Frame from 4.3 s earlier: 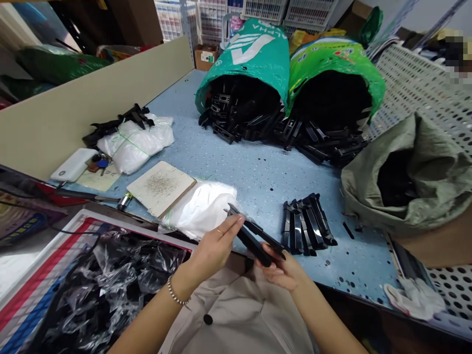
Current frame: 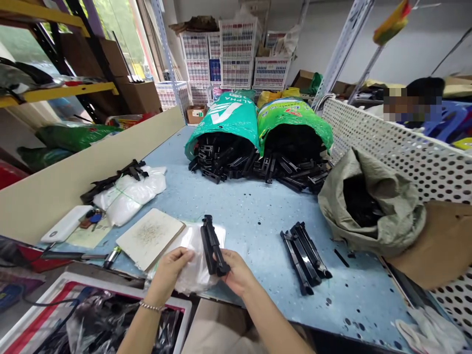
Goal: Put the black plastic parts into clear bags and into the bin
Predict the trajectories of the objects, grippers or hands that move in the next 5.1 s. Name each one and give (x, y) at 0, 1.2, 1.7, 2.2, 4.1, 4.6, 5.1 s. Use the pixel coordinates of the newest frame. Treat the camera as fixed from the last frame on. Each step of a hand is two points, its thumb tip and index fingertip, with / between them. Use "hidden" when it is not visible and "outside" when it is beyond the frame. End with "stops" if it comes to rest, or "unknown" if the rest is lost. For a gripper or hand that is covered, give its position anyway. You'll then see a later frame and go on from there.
bunch of black plastic parts: (213, 247) (209, 243) (222, 246) (211, 254) (214, 267) (125, 342) (84, 351)
clear plastic bag: hidden hidden hidden (194, 249) (206, 258) (119, 326) (79, 338)
right hand: (213, 256)/(213, 259) (209, 265)/(207, 263) (219, 257)/(220, 260) (212, 265)/(210, 264) (219, 272)/(220, 281) (218, 280)/(213, 269) (220, 240)/(213, 229)

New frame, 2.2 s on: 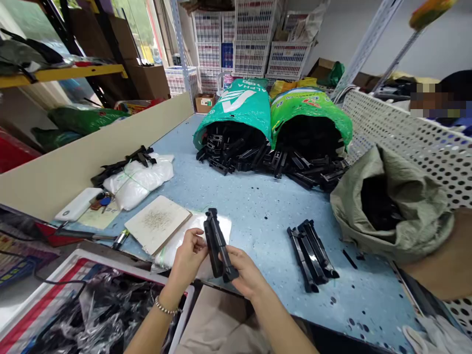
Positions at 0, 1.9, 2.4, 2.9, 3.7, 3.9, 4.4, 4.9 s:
bunch of black plastic parts: (218, 246) (221, 259) (134, 321) (96, 323) hidden hidden hidden hidden
clear plastic bag: (201, 239) (213, 249) (128, 306) (92, 311) hidden hidden hidden hidden
stack of clear plastic bags: (193, 244) (193, 244) (193, 244) (199, 252) (186, 250) (198, 245) stops
left hand: (208, 246)/(202, 234) (203, 281)/(228, 256) (132, 350)/(147, 318) (94, 341)/(102, 329) (137, 245)/(152, 224) (147, 260)/(167, 243) (213, 252)/(209, 258) (214, 253)/(214, 259)
right hand: (220, 257)/(217, 255) (225, 264)/(225, 272) (224, 271)/(219, 260) (226, 232)/(220, 220) (203, 221)/(196, 210) (219, 216)/(217, 206) (323, 248)/(301, 238) (307, 266)/(302, 253)

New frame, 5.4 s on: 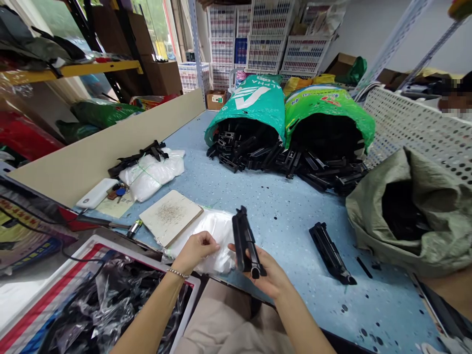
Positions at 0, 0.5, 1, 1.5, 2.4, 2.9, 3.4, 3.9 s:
bunch of black plastic parts: (246, 243) (237, 232) (230, 233) (228, 236) (219, 271) (224, 245) hidden hidden
bunch of black plastic parts: (330, 253) (330, 253) (330, 253) (330, 253) (330, 253) (330, 253) (330, 253) (301, 251)
clear plastic bag: (218, 241) (215, 244) (211, 246) (207, 245) (201, 250) (220, 237) hidden hidden
left hand: (223, 247)/(212, 247) (219, 249)/(204, 244) (210, 247)/(195, 243) (201, 242)/(187, 243) (195, 244)/(204, 223) (216, 274)/(232, 253) unknown
right hand: (246, 251)/(238, 247) (240, 242)/(236, 241) (232, 244)/(230, 245) (230, 246)/(227, 244) (229, 279)/(226, 282) (225, 254)/(225, 252) (296, 251)/(290, 242) (319, 260)/(300, 251)

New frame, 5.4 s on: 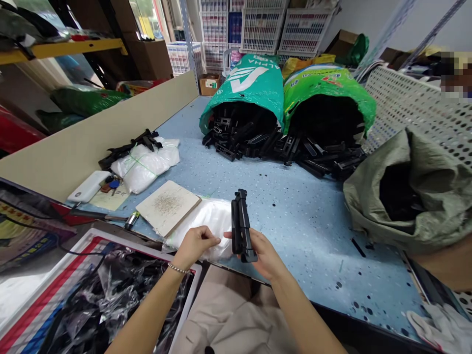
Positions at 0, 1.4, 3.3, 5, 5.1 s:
bunch of black plastic parts: (242, 226) (232, 229) hidden hidden hidden
clear plastic bag: (214, 231) (211, 233) (139, 286) hidden hidden
teal woven sack: (246, 90) (246, 90) (246, 90) (249, 82) (251, 82)
left hand: (221, 240)/(213, 245) (209, 236)/(202, 240) (179, 320)/(179, 317) (216, 100)/(217, 106) (220, 102)/(218, 109)
right hand: (243, 231)/(232, 236) (230, 235)/(225, 237) (254, 252)/(249, 250) (272, 107)/(273, 109) (268, 116)/(270, 118)

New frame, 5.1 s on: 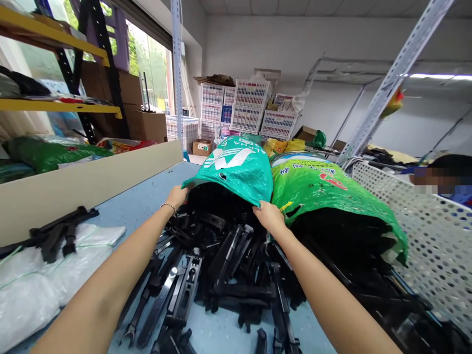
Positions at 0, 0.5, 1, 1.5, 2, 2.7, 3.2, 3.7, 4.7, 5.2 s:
teal woven sack: (232, 170) (229, 185) (226, 211) (222, 232) stops
left hand: (193, 186)/(188, 194) (181, 230)/(179, 238) (155, 278)/(154, 254) outside unknown
right hand: (255, 209)/(258, 210) (270, 234)/(267, 238) (293, 298)/(289, 283) outside unknown

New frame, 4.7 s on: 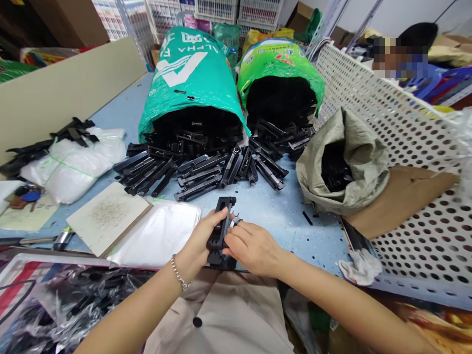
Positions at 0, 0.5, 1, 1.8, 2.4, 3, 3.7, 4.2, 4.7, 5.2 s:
pair of black plastic parts: (220, 233) (221, 231) hidden hidden hidden (252, 238) (252, 238) (252, 238) hidden hidden
pair of black plastic parts: hidden hidden (226, 218) (237, 211) (228, 219) (230, 232) (230, 232) (231, 232) hidden hidden
pair of black plastic parts: (270, 171) (270, 171) (270, 171) (270, 171) (270, 171) (271, 172) (233, 222) (207, 228) (230, 242) hidden
pair of black plastic parts: hidden hidden hidden (235, 162) (235, 162) (235, 162) (235, 162) (235, 162) (243, 193) (234, 230)
left hand: (229, 208)/(231, 214) (231, 212)/(229, 209) (237, 231)/(216, 198) (249, 215)/(228, 191) (230, 208)/(231, 199) (231, 222)/(228, 210) (237, 208)/(239, 213) (209, 216)/(202, 206) (213, 200)/(230, 196) (241, 218)/(239, 225)
right hand: (225, 255)/(230, 253) (229, 262)/(237, 262) (231, 249)/(238, 272) (259, 228)/(250, 217) (233, 247)/(236, 245) (277, 179)/(272, 179) (248, 208)/(241, 219) (229, 193)/(232, 199) (242, 196)/(236, 219) (244, 203)/(244, 212)

